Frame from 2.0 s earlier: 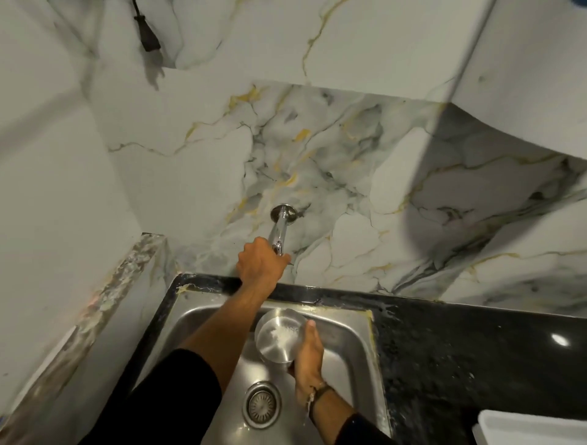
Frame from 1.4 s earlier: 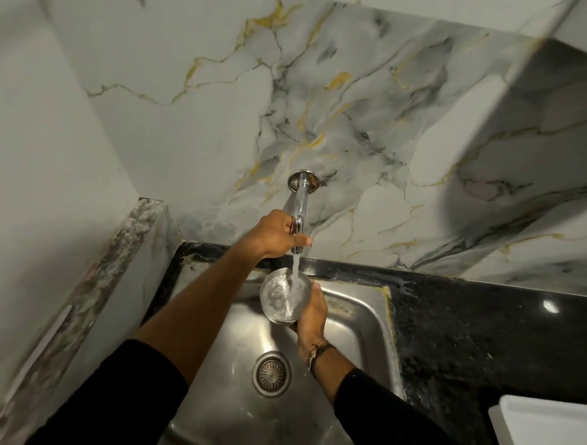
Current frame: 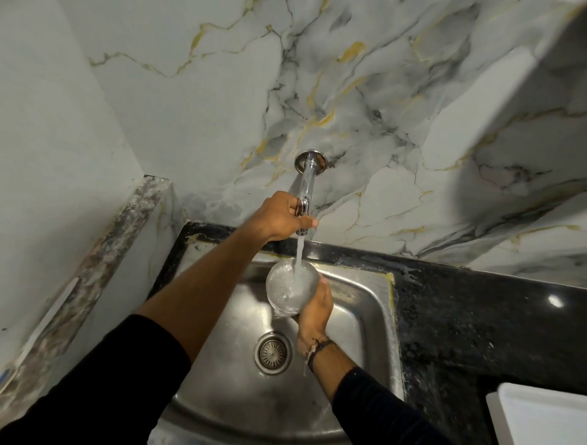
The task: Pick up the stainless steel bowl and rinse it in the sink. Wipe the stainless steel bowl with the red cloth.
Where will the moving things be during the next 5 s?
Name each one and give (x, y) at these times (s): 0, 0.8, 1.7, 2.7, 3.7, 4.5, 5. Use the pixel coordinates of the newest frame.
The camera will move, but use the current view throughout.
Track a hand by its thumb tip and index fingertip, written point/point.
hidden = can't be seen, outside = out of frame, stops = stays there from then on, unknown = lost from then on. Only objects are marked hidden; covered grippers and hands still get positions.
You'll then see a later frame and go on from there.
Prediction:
stainless steel bowl: (292, 286) (292, 280) (305, 294) (376, 420) outside outside (382, 401)
left hand: (316, 224)/(307, 220) (317, 223)/(308, 218) (324, 218)/(292, 213) (338, 355)/(330, 351) outside outside (356, 372)/(362, 357)
right hand: (320, 278)/(308, 270) (320, 272)/(311, 264) (299, 304)/(293, 284) (407, 404)/(398, 392) outside outside (382, 420)/(375, 395)

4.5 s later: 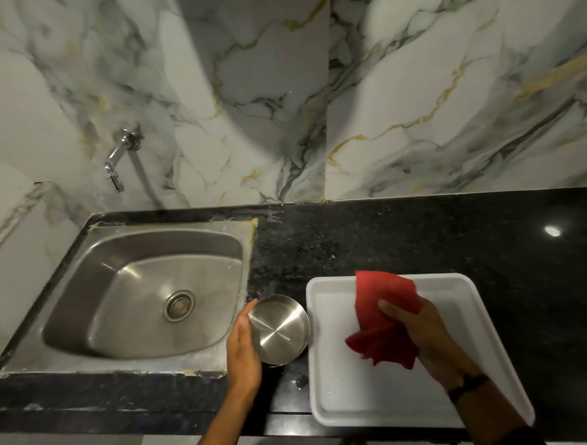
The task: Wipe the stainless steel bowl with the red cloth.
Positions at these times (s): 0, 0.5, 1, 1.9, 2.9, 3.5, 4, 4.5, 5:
stainless steel bowl: (278, 329) (163, 293) (110, 298) (109, 265) (104, 252) (114, 263) (114, 257) (118, 261) (111, 256)
red cloth: (385, 319) (138, 292) (108, 301) (107, 261) (111, 301) (100, 253) (107, 297) (110, 241) (105, 262)
left hand: (241, 314)/(259, 299) (131, 273)/(154, 268) (108, 270)/(125, 273) (90, 242)/(109, 237) (88, 242)/(101, 231) (96, 242)/(119, 237) (87, 244)/(109, 236) (100, 243)/(114, 257) (77, 250)/(100, 254)
right hand: (378, 303)/(381, 296) (139, 298)/(144, 286) (136, 308)/(139, 303) (120, 271)/(121, 249) (131, 297)/(129, 293) (124, 271)/(125, 249) (125, 283)/(119, 285) (124, 238)/(117, 236) (117, 241)/(118, 243)

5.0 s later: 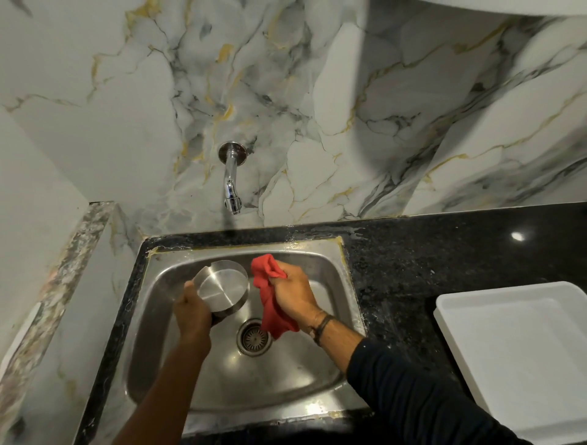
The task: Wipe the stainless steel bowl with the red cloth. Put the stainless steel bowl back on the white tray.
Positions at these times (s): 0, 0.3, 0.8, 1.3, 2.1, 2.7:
stainless steel bowl: (221, 287) (219, 283) (254, 286) (414, 341) (541, 358) (518, 352)
red cloth: (271, 295) (252, 316) (286, 357) (566, 358) outside outside
left hand: (189, 282)/(203, 285) (180, 293)/(190, 287) (222, 297)/(225, 285) (394, 336)/(388, 330) (509, 345)/(513, 346) (489, 336)/(485, 347)
right hand: (264, 270)/(254, 272) (255, 286)/(241, 285) (289, 343)/(280, 325) (576, 339)/(566, 327) (557, 338)/(549, 344) (554, 320)/(524, 329)

